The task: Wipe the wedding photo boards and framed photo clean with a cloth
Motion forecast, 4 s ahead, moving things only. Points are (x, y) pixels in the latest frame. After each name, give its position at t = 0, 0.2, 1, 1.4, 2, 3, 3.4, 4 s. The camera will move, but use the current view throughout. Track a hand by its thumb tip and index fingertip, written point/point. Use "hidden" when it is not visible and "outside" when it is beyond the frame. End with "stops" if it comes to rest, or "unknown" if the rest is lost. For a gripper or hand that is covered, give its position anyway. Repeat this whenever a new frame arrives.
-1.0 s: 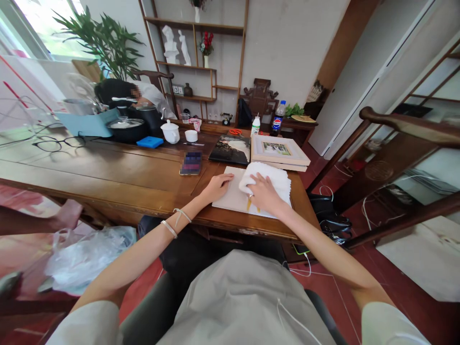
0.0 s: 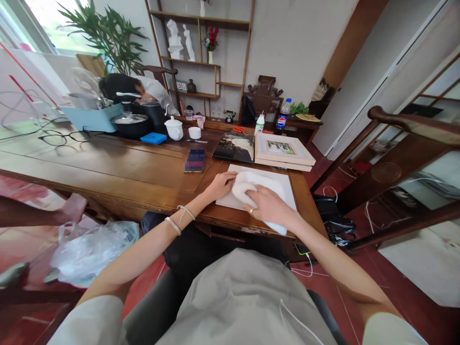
white cloth: (259, 192) (255, 177) (289, 183) (291, 195) (290, 207) (291, 209) (288, 181) (288, 182)
right hand: (247, 205)/(245, 199) (249, 177)/(244, 173) (288, 185)/(283, 184) (289, 201)/(286, 202) (294, 225)/(280, 226) (296, 227)/(283, 227) (282, 198)/(275, 193) (272, 194)/(272, 191)

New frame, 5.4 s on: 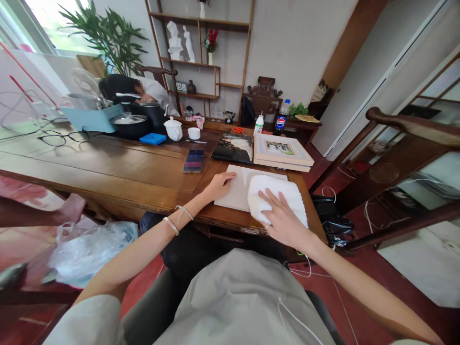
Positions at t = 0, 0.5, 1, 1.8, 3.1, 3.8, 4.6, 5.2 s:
white cloth: (276, 197) (272, 184) (266, 182) (256, 183) (285, 179) (284, 177) (284, 178) (287, 204)
right hand: (264, 221)/(261, 217) (253, 196)/(252, 193) (252, 195)/(247, 191) (234, 196)/(235, 189) (283, 182)/(278, 181) (275, 188)/(275, 188) (272, 189)/(271, 188) (284, 223)/(273, 220)

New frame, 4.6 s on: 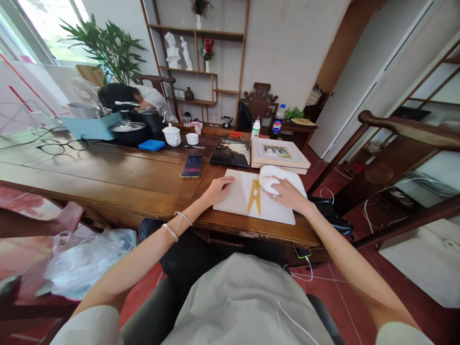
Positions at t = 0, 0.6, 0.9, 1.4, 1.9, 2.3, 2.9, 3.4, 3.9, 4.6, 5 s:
white cloth: (281, 181) (285, 206) (277, 180) (267, 197) (258, 193) (254, 182) (253, 190) (246, 175) (283, 184) (287, 184) (287, 207)
right hand: (269, 192)/(269, 191) (282, 225)/(271, 223) (259, 185)/(262, 185) (257, 218)/(251, 215) (238, 213)/(237, 207) (233, 194)/(235, 190) (245, 201)/(242, 196) (237, 176)/(233, 174) (277, 187)/(276, 189) (277, 194)/(274, 192) (283, 233)/(273, 231)

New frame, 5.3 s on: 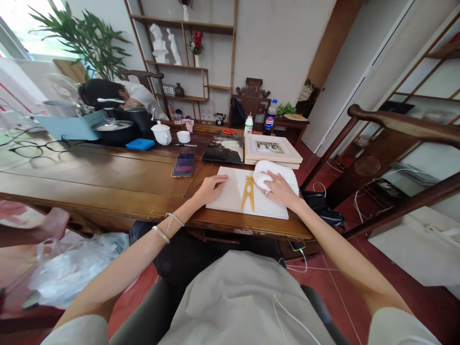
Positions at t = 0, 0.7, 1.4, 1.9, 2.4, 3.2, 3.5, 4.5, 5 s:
white cloth: (276, 178) (273, 186) (275, 186) (264, 188) (326, 184) (301, 186) (323, 160) (289, 196) (294, 194)
white wedding photo board with yellow stand: (247, 192) (247, 192) (247, 192) (244, 188) (292, 162) (247, 184) (229, 177) (225, 182) (219, 179)
left hand: (223, 184)/(230, 181) (219, 181)/(225, 178) (216, 181)/(215, 175) (206, 168)/(211, 166) (236, 182)/(229, 170) (227, 195)/(227, 184) (211, 193)/(208, 180) (211, 196)/(210, 186) (205, 187)/(204, 177)
right hand: (263, 189)/(261, 187) (256, 195)/(256, 194) (278, 203)/(271, 204) (246, 213)/(252, 212) (288, 185)/(296, 184) (292, 186)/(292, 174) (318, 185)/(314, 183) (300, 210)/(296, 208) (262, 162)/(261, 162)

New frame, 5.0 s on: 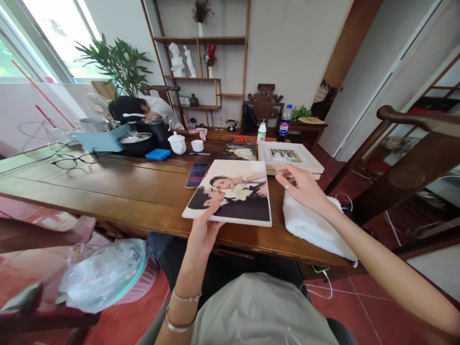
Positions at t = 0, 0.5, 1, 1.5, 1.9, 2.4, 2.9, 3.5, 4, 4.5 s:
white wedding photo board with yellow stand: (232, 193) (224, 150) (232, 144) (234, 142) (234, 142) (232, 141) (231, 152) (234, 155) (236, 158) (237, 158)
black wedding photo board: (239, 152) (239, 152) (239, 152) (231, 160) (228, 161) (221, 179) (203, 223) (209, 220) (211, 220) (214, 221)
left hand: (218, 203)/(217, 192) (217, 154)/(216, 151) (235, 159)/(232, 158) (237, 162)/(230, 163) (234, 160)/(227, 162) (215, 192)/(211, 187) (168, 220)/(177, 220) (183, 207)/(182, 206) (193, 206)/(194, 203) (199, 212)/(198, 205)
right hand: (280, 176)/(278, 176) (249, 154)/(243, 156) (242, 152)/(245, 148) (242, 149)/(246, 145) (243, 147)/(248, 143) (243, 147)/(247, 141) (239, 156)/(243, 151) unknown

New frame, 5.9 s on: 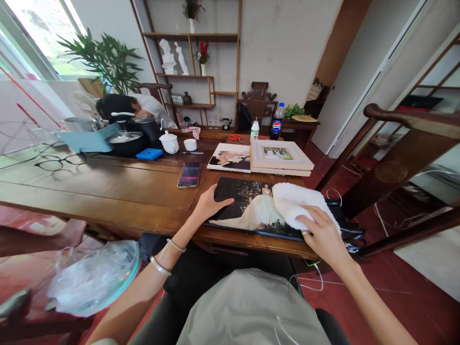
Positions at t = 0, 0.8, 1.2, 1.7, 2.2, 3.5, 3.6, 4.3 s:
white cloth: (302, 205) (301, 191) (292, 193) (282, 204) (275, 220) (259, 213) (275, 206) (267, 207)
left hand: (233, 200)/(224, 187) (231, 206)/(234, 192) stops
right hand: (310, 227)/(296, 220) (308, 209)/(297, 208) (292, 209)/(279, 204) (288, 225)/(275, 225) (283, 247)/(271, 248) (265, 240)/(249, 238) (273, 231)/(260, 229) (270, 230)/(259, 228)

